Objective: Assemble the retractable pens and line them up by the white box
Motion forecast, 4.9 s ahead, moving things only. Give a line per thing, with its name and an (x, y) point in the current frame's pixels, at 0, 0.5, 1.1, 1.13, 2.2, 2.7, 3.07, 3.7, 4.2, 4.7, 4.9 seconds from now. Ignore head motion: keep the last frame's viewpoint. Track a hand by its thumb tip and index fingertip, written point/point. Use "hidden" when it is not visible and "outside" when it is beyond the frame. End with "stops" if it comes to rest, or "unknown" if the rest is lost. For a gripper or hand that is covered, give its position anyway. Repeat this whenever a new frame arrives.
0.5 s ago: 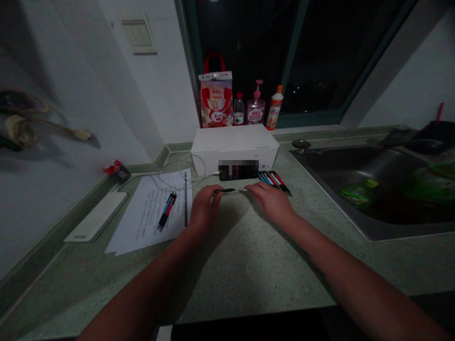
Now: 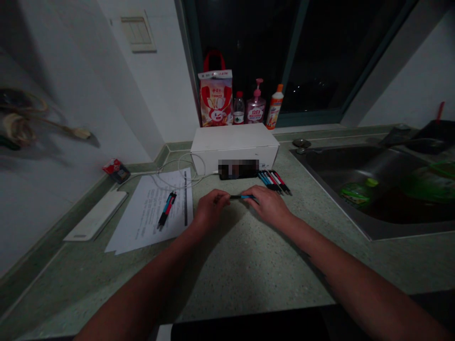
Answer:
blue retractable pen: (245, 197) (244, 199) (246, 198) (246, 198) (245, 200) (245, 196) (249, 194) (248, 192) (275, 172) (274, 177) (273, 177)
black grip section of the blue pen: (234, 197) (234, 198) (235, 198) (235, 198) (235, 200) (233, 196) (242, 207) (242, 205) hidden hidden hidden
left hand: (227, 196)/(228, 200) (227, 200)/(230, 200) (229, 197)/(227, 196) (230, 198)/(227, 197) (232, 201)/(230, 198) (227, 198)/(227, 196) (238, 216)/(238, 216) (239, 216)/(240, 215) (236, 211)/(239, 204) (225, 201)/(228, 197) (193, 193)/(191, 190)
right hand: (245, 200)/(241, 198) (245, 199)/(239, 199) (244, 201)/(241, 201) (244, 201)/(241, 201) (243, 202)/(241, 201) (245, 198)/(242, 195) (250, 185)/(255, 176) (244, 192)/(245, 179) (274, 179)/(275, 176) stops

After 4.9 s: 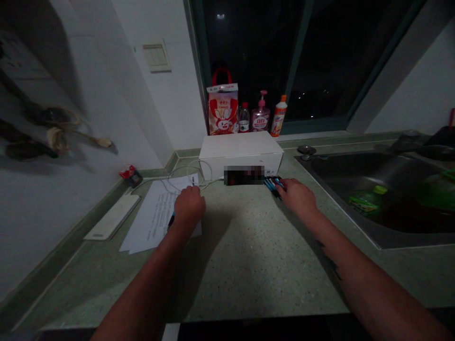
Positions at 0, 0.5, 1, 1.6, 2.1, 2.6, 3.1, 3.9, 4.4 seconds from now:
red retractable pen: hidden hidden hidden (233, 204) (244, 201) (244, 201) (247, 203) (245, 201) (249, 203)
left hand: (201, 197)/(199, 194) (181, 198)/(180, 197) (179, 199)/(178, 199) (230, 208)/(233, 208) (231, 204)/(237, 202) stops
right hand: (278, 185)/(280, 183) (276, 187)/(276, 188) (272, 190)/(271, 190) (245, 210)/(241, 199) (253, 195)/(252, 200) (249, 202)/(249, 198) (250, 197)/(252, 206) (249, 201)/(247, 200) (248, 204)/(245, 206)

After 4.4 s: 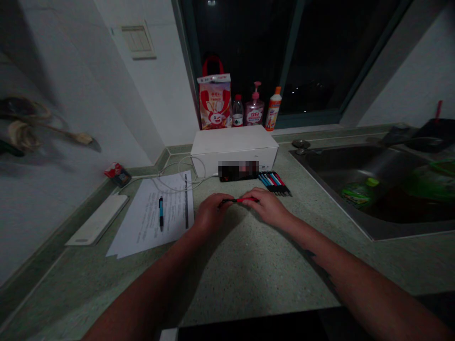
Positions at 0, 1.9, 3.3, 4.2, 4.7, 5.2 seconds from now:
red retractable pen: (244, 200) (254, 184) (240, 209) stops
black grip section of the red pen: (231, 200) (228, 206) (230, 203) (222, 204) stops
white ink refill: hidden (239, 202) (242, 202) (245, 193) (241, 201) (241, 204)
left hand: (229, 202)/(233, 201) (234, 208)/(236, 207) (227, 206)/(229, 206) (219, 205)/(220, 207) (227, 205)/(230, 204) (223, 206)/(226, 209)
right hand: (243, 201)/(240, 203) (251, 190)/(247, 185) (242, 204)/(240, 201) (256, 193)/(251, 194) (249, 202)/(244, 202) (253, 203)/(250, 206)

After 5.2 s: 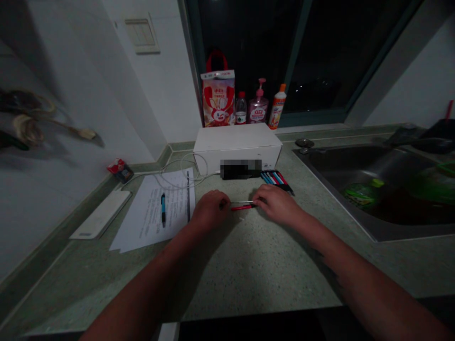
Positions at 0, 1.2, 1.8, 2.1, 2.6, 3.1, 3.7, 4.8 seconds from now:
black grip section of the red pen: (227, 204) (225, 202) (240, 200) (242, 199) (241, 202) (246, 202) (245, 226) (242, 201)
white ink refill: (243, 203) (245, 213) stops
left hand: (225, 204)/(228, 207) (217, 204)/(217, 205) (231, 202)/(235, 205) (231, 201)/(235, 204) (231, 203)/(235, 204) (229, 202)/(232, 202) (220, 208)/(226, 208) (236, 205)/(237, 205)
right hand: (255, 202)/(253, 205) (250, 202)/(248, 204) (244, 203)/(243, 207) (244, 198)/(245, 204) (243, 201)/(242, 204) (246, 206)/(243, 203) (245, 233)/(242, 226) (245, 202)/(240, 203)

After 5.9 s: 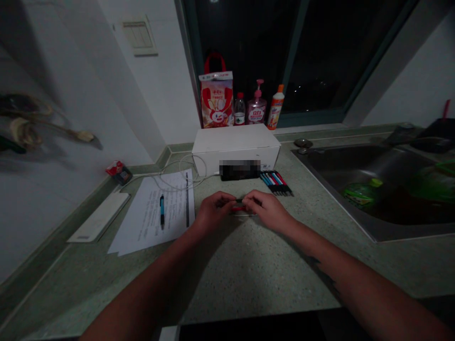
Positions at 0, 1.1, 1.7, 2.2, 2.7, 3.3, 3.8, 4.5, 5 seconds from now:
black grip section of the red pen: (240, 200) (241, 203) (253, 233) stops
left hand: (234, 203)/(233, 203) (236, 208)/(236, 208) (229, 213)/(231, 215) (226, 212)/(228, 216) (234, 215)/(236, 215) (226, 206)/(229, 210) (225, 208)/(228, 210) (230, 204)/(231, 205) (234, 206)/(234, 200)
right hand: (243, 202)/(243, 204) (244, 201)/(246, 209) (253, 212)/(252, 214) (254, 211)/(253, 213) (249, 209)/(248, 210) (250, 207)/(249, 207) (251, 207)/(249, 207) (250, 206)/(247, 207) (244, 208)/(242, 206)

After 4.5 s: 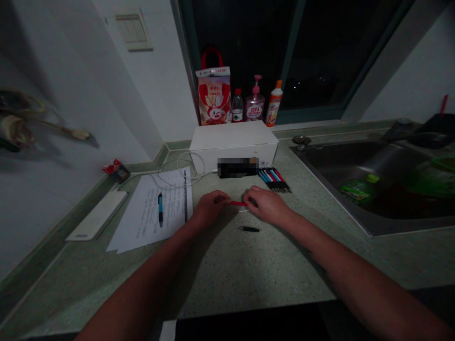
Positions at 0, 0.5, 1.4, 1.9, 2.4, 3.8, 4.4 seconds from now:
red retractable pen: (240, 204) (243, 201) (257, 185) (255, 190) (253, 191) (254, 189) (249, 193)
black grip section of the red pen: (250, 229) (250, 229) (250, 229) (250, 229) (250, 229) (223, 190) (226, 194)
white ink refill: (242, 210) (242, 210) (239, 189) (236, 191) (234, 192) (244, 189) (240, 192)
left hand: (228, 201)/(229, 202) (232, 203)/(232, 197) (224, 194)/(230, 195) (221, 191)/(227, 192) (219, 190)/(225, 191) (220, 192)/(225, 190) (223, 194)/(228, 195)
right hand: (247, 202)/(245, 204) (241, 205)/(240, 203) (255, 188)/(253, 187) (251, 192)/(248, 191) (250, 193)/(247, 192) (256, 190)/(246, 189) (255, 193)/(244, 191)

